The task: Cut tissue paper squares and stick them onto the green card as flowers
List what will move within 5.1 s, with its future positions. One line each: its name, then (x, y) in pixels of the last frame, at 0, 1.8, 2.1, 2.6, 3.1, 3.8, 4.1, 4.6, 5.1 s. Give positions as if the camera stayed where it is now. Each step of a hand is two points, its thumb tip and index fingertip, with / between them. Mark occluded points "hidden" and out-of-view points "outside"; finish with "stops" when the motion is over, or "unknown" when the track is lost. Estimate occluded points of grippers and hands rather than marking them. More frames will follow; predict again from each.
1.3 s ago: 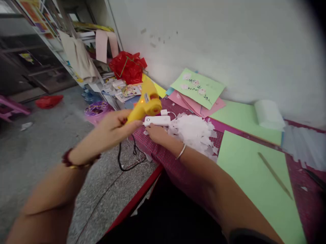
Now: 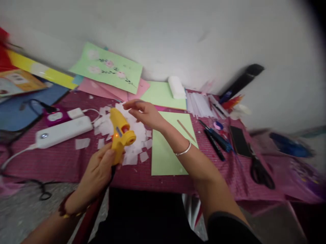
yellow hot glue gun: (120, 132) (177, 113) (172, 110) (164, 115) (160, 110) (164, 121) (193, 135) (193, 129) (212, 122)
long translucent glue stick: hidden hidden (239, 121) (225, 138) (217, 132) (225, 147) (236, 160) (228, 139) (242, 148)
left hand: (119, 147)/(124, 155) (179, 123)/(178, 130) (172, 117)/(171, 126) (160, 116)/(170, 127) (163, 117)/(166, 127) (181, 139)/(174, 144) (200, 161)/(192, 168) (172, 166)/(172, 168) (181, 129)/(183, 131)

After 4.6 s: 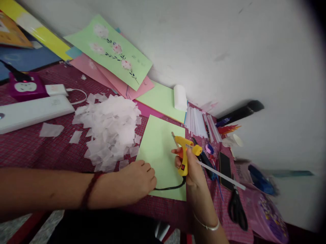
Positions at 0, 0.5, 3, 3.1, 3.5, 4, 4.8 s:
yellow hot glue gun: (185, 149) (207, 147) (187, 147) (187, 147) (190, 148) (192, 143) (189, 144)
long translucent glue stick: (219, 174) (231, 188) (221, 168) (221, 167) (222, 174) (228, 160) (225, 158)
thin wooden stick: (179, 148) (179, 149) (139, 197) (139, 197) (139, 197) stops
left hand: (151, 185)/(150, 187) (172, 143)/(174, 145) (137, 177)/(139, 174) (137, 176)/(139, 174) (139, 180)/(137, 175) (128, 171)/(136, 173) (126, 173)/(135, 176)
right hand: (189, 147)/(182, 150) (205, 149)/(198, 147) (189, 148)/(181, 156) (189, 148)/(181, 157) (187, 149)/(181, 156) (190, 146)/(185, 150) (191, 145)/(185, 155)

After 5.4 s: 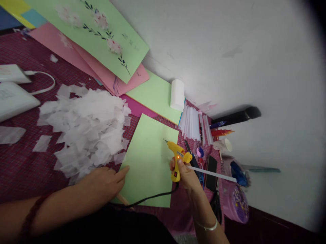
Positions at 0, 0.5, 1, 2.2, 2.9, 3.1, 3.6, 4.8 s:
yellow hot glue gun: (178, 153) (178, 153) (184, 165) (177, 157) stops
long translucent glue stick: (211, 173) (211, 175) (209, 211) (212, 222) (214, 221) (219, 220) (219, 222) (217, 213)
thin wooden stick: (123, 200) (123, 200) hidden hidden (162, 170) (162, 171) (162, 181) (165, 186)
right hand: (178, 158)/(174, 165) (178, 158)/(172, 164) (182, 175)/(171, 163) (192, 182)/(191, 182) (192, 182)/(190, 184) (195, 180)/(195, 179) (206, 194)/(196, 175) (196, 180)/(197, 186)

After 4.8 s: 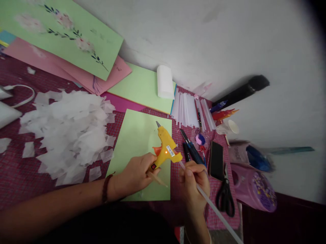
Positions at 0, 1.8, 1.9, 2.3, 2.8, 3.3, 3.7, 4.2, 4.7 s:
yellow hot glue gun: (167, 146) (164, 149) (164, 150) (169, 151) (174, 147) (168, 147) (168, 144) stops
long translucent glue stick: (210, 203) (193, 195) (188, 197) (208, 191) (227, 192) (218, 190) (218, 182) (216, 181) (215, 180)
thin wooden stick: (156, 178) hidden hidden (158, 166) (133, 188) (136, 184) stops
left hand: (155, 169)/(155, 165) (165, 170)/(162, 159) (165, 169)/(163, 157) (159, 176)/(166, 156) (133, 185)/(125, 196) (131, 182)/(126, 193) (130, 181)/(131, 188) stops
right hand: (187, 169)/(188, 175) (172, 167)/(178, 157) (169, 163)/(179, 147) (171, 156)/(164, 152) (173, 148)/(168, 154) (163, 151)/(163, 153) (162, 149)/(163, 151) stops

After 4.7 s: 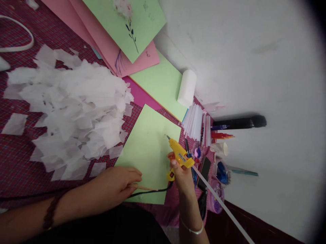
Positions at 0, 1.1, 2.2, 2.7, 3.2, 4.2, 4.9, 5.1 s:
long translucent glue stick: (223, 204) hidden (214, 202) (215, 202) (213, 202) (212, 201) (216, 202) (217, 203)

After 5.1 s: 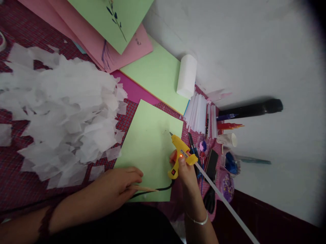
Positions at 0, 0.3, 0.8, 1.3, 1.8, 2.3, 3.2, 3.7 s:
yellow hot glue gun: (181, 150) (180, 150) (181, 148) (181, 150) (179, 152) (181, 150) (195, 161) (180, 152)
long translucent glue stick: (226, 202) (221, 202) (220, 195) (225, 197) (224, 201) (218, 198) (227, 212) (219, 202)
right hand: (179, 156)/(172, 160) (176, 157)/(171, 158) (173, 153)/(174, 154) (174, 157)/(172, 157) (173, 159)/(169, 159) (174, 157)/(172, 156) (189, 169)/(178, 164) (176, 159)/(172, 162)

